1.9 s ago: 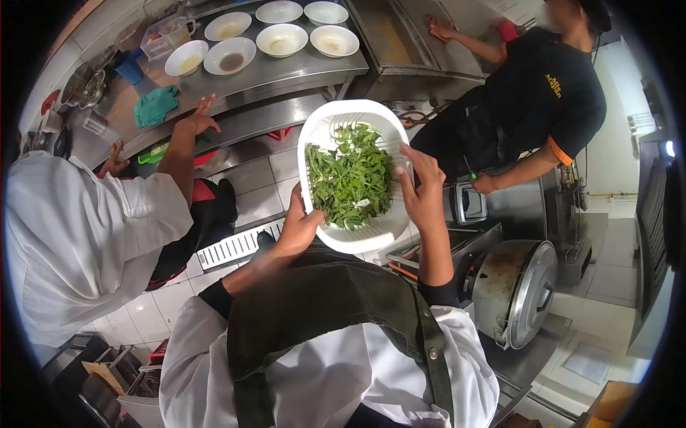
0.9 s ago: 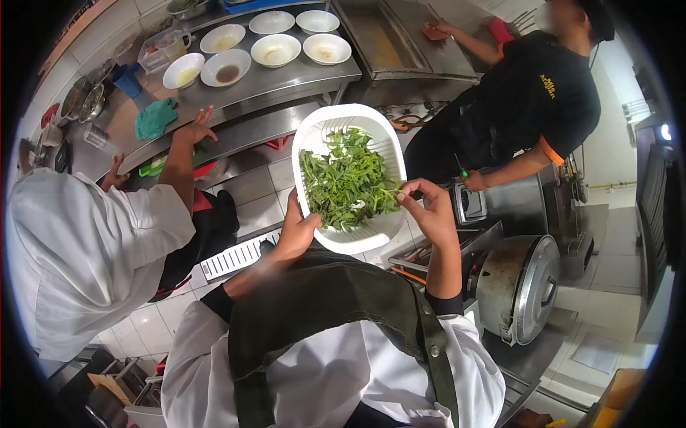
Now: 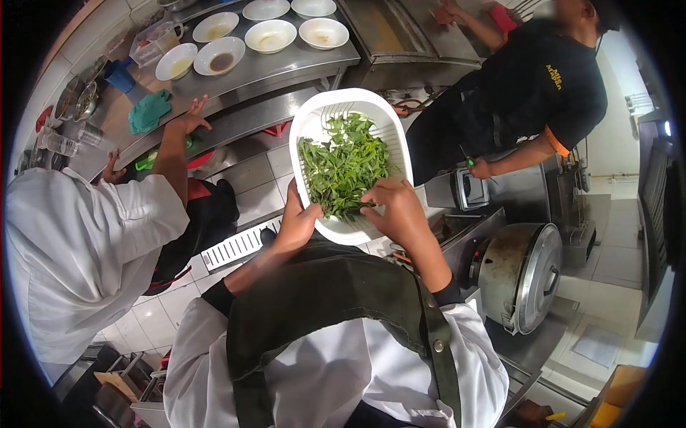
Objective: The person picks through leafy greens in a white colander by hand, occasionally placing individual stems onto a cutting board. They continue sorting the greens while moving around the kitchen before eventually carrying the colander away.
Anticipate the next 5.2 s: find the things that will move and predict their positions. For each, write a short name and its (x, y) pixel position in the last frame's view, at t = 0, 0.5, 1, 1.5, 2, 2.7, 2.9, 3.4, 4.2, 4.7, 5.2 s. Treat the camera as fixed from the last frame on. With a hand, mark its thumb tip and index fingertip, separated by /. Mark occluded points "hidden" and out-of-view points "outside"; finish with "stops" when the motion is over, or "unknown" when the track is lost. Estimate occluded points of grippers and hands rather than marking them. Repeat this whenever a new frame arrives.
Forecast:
white plastic colander of leafy greens: (350, 167) (351, 167) (358, 165) (399, 180) (398, 180) (395, 186) (392, 185) (375, 180) (373, 171) (376, 169) (379, 169)
small bunch of leafy green sprigs: (395, 177) (405, 176) (425, 182) (459, 229) (464, 239) (470, 250) (465, 242) (455, 225) (458, 206) (454, 204) (467, 211)
left hand: (317, 210)/(307, 176) (317, 211)/(309, 176) (323, 206)/(317, 176) (356, 211)/(355, 179) (355, 206)/(357, 177) (356, 214)/(357, 185) (349, 216)/(351, 189) (341, 211)/(337, 191) (341, 201)/(334, 183) (344, 200)/(338, 182) (345, 197)/(341, 178)
right hand: (370, 209)/(369, 200) (419, 176)/(414, 174) (439, 175)/(434, 174) (472, 233)/(468, 231) (478, 237)/(473, 236) (483, 254)/(480, 250) (476, 244)/(473, 242) (469, 225)/(464, 226) (466, 203)/(464, 203) (465, 202)/(464, 202) (479, 211)/(475, 210)

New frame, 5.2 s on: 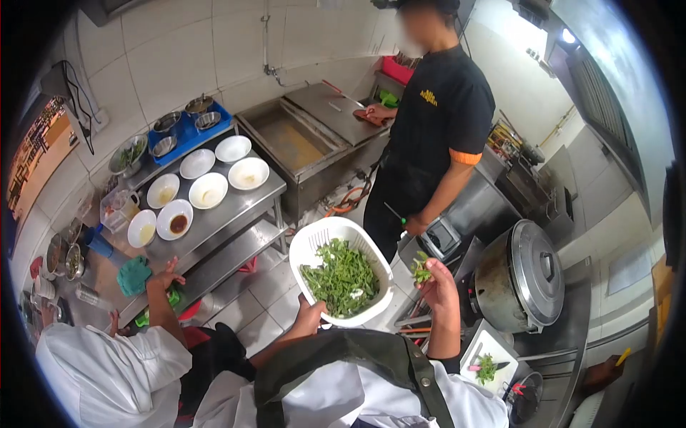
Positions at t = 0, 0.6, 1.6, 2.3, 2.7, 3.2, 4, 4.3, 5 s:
small bunch of leafy green sprigs: (421, 269) (415, 269) (406, 269) (388, 254) (391, 250) (385, 253) (403, 261) (398, 262) (385, 261)
left hand: (323, 305)/(315, 291) (322, 308)/(317, 293) (324, 301)/(318, 288) (336, 309)/(331, 301) (334, 303)/(319, 288) (332, 306)/(315, 291) (342, 305)/(324, 290) (340, 305)/(319, 289) (334, 306)/(312, 290)
right hand: (430, 263)/(427, 264) (424, 263)/(421, 264) (415, 264)/(411, 264) (393, 247)/(391, 249) (396, 242)/(395, 244) (391, 245)/(389, 248) (409, 254)/(407, 256) (403, 255)/(401, 257) (388, 256)/(386, 257)

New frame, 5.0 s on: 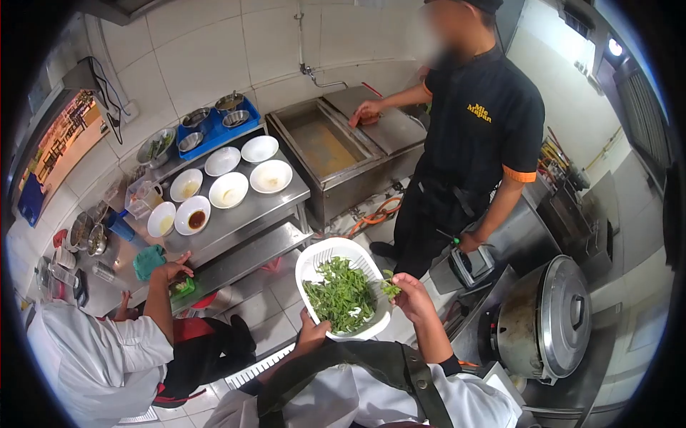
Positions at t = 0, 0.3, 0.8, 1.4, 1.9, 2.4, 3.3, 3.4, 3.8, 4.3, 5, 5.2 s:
white plastic colander of leafy greens: (343, 289) (340, 287) (345, 287) (356, 289) (356, 295) (356, 299) (339, 324) (342, 329) (366, 334) (441, 332) (445, 335) (448, 334)
small bunch of leafy green sprigs: (390, 286) (391, 284) (394, 284) (401, 292) (385, 307) (381, 313) (400, 381) (424, 394) (456, 412) (497, 421) hidden hidden
left hand: (328, 324)/(310, 303) (325, 325)/(308, 307) (327, 320)/(311, 302) (337, 320)/(319, 303) (339, 328)/(323, 311) (337, 329)/(324, 313) (312, 353)/(308, 332) (315, 355)/(318, 335) (336, 357)/(346, 350) (411, 360)/(415, 341) (430, 383)/(413, 359) (437, 382)/(417, 359)
right hand: (395, 281)/(393, 281) (397, 277)/(396, 278) (400, 279)/(398, 281) (408, 284)/(406, 285) (391, 295)/(390, 297) (388, 301)/(387, 302) (414, 367)/(412, 366) (436, 384)/(434, 383) (462, 408)/(461, 407) (526, 416)/(527, 412) (474, 349)/(475, 341) (471, 342)/(473, 336)

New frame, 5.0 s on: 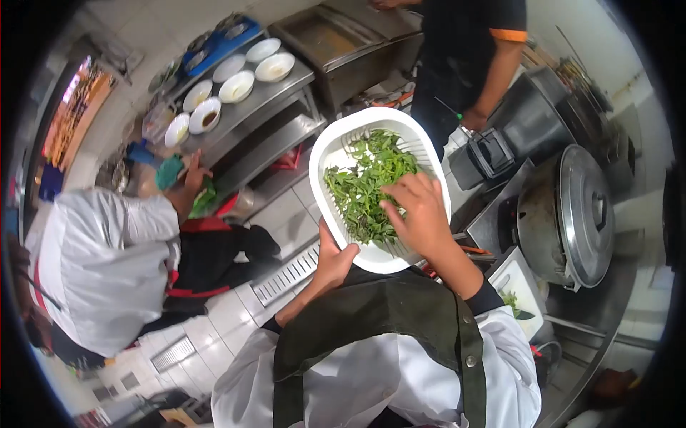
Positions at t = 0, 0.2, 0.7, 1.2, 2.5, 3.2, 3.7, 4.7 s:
leafy green sprig: hidden hidden hidden (434, 215) (385, 194) (420, 196) hidden hidden
left hand: (354, 249)/(337, 213) (359, 249)/(338, 213) (352, 245)/(332, 211) (346, 247)/(331, 209) (349, 242)/(324, 206) stops
right hand: (391, 205)/(389, 192) (390, 195)/(389, 185) (411, 190)/(409, 187) (454, 221)/(435, 210) (390, 186)/(386, 184) (435, 191)/(415, 178) (386, 209)/(383, 196) (384, 206)/(388, 202)

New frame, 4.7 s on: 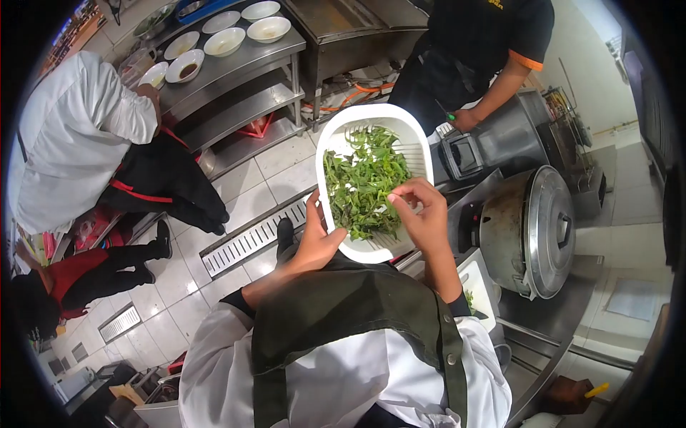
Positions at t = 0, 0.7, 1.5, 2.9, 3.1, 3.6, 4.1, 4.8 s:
leafy green sprig: hidden (504, 259) (463, 303) hidden hidden hidden hidden hidden
right hand: (394, 198)/(398, 196) (503, 263)/(504, 263) (509, 273)/(517, 265) (360, 172)/(364, 168) (378, 164)/(380, 164) (389, 180)/(387, 179) (402, 178)/(409, 177) (401, 182)/(411, 174)

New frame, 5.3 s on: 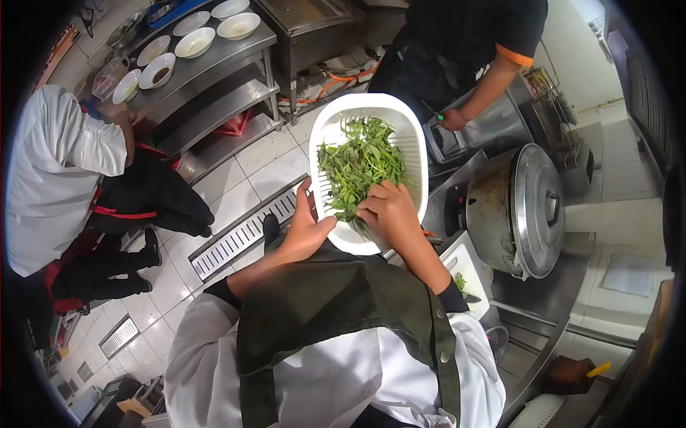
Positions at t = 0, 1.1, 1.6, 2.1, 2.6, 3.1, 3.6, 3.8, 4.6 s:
right hand: (366, 214)/(363, 205) (356, 200)/(359, 196) (402, 199)/(398, 196) (347, 220)/(343, 195) (415, 213)/(411, 199) (404, 179)/(404, 177) (427, 161)/(427, 135) (422, 183)/(424, 169) (422, 200)/(420, 190)

